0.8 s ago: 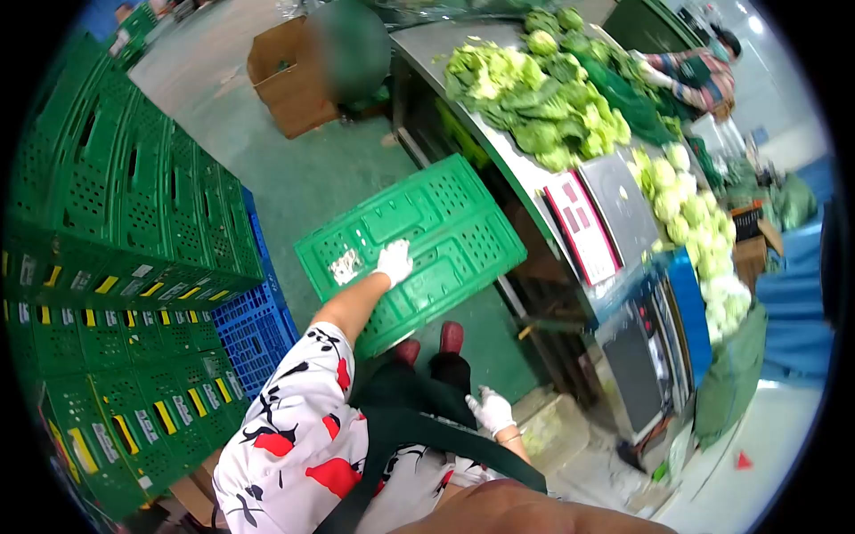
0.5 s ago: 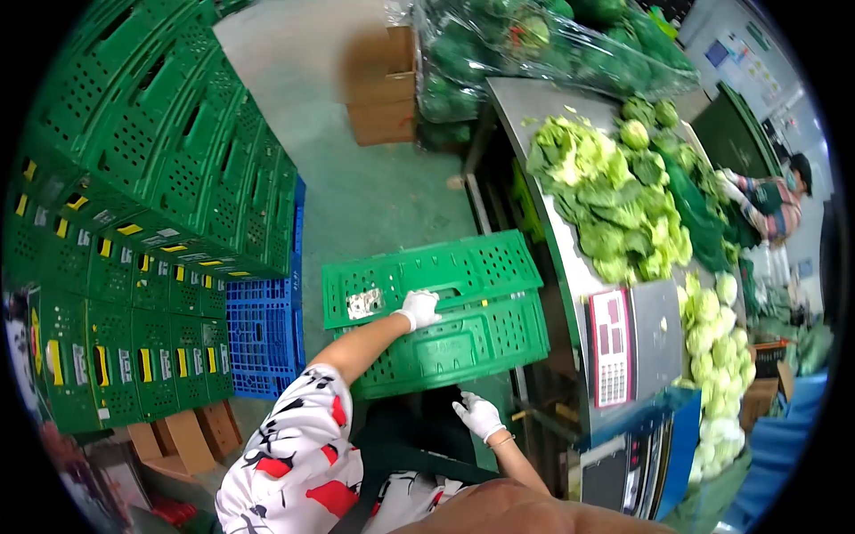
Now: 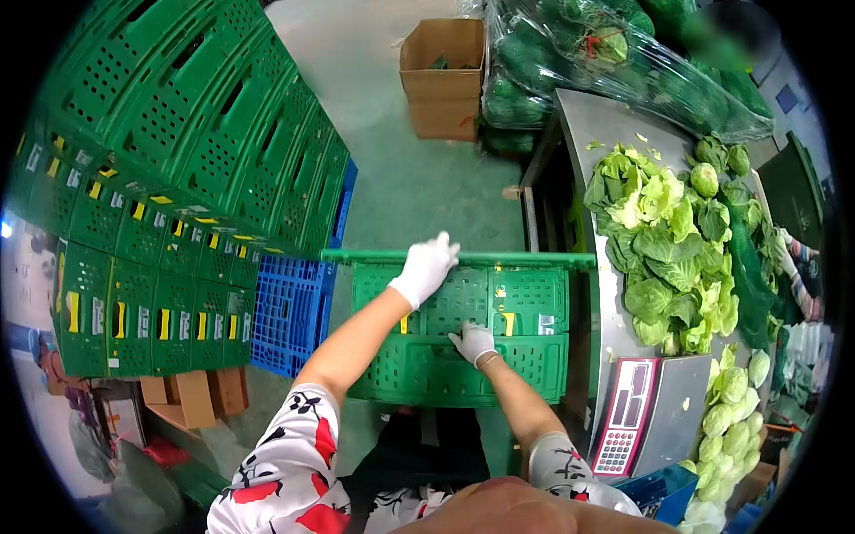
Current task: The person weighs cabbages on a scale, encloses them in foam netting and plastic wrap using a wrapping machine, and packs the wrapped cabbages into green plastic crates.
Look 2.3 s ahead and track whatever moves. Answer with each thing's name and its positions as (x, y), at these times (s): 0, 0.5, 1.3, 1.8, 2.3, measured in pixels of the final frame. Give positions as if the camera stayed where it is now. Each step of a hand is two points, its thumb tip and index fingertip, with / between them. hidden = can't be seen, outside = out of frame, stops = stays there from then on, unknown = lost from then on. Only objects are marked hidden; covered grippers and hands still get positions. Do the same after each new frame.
green folding plastic crate: (458, 326) (451, 333) (447, 342) (452, 359) (478, 380)
left hand: (455, 264)/(456, 249) (425, 382)/(439, 364) (349, 376)/(342, 376) (435, 445)/(438, 430) (443, 448)/(458, 419)
right hand: (451, 336)/(465, 332) (456, 398)/(466, 404) (564, 365)/(579, 370) (503, 502)/(510, 508) outside

